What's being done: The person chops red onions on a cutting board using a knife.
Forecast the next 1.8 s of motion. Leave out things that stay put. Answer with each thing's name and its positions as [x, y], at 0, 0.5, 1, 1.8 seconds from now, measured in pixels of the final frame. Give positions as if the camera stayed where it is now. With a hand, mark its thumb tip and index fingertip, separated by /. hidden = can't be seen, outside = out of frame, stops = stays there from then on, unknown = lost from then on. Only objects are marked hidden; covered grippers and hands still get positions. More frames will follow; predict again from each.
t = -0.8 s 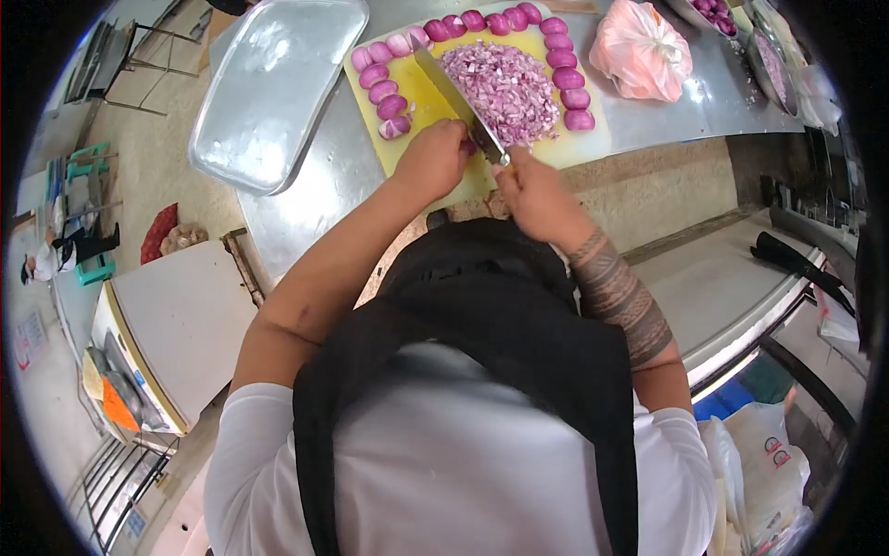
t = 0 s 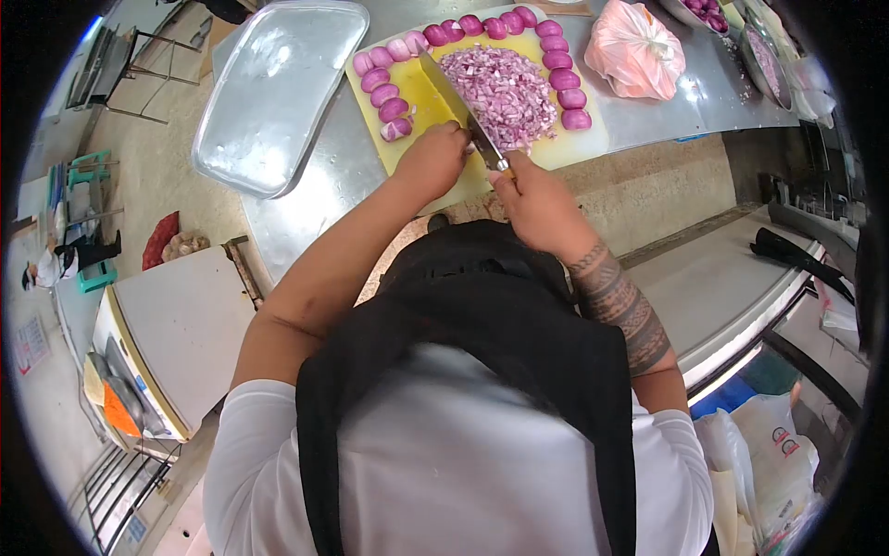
left hand: [460, 155]/[465, 146] [456, 153]/[454, 151] [452, 151]/[450, 150] [400, 145]/[405, 127]
right hand: [496, 175]/[505, 166] [483, 180]/[494, 172] [477, 177]/[488, 167] [509, 170]/[515, 177]

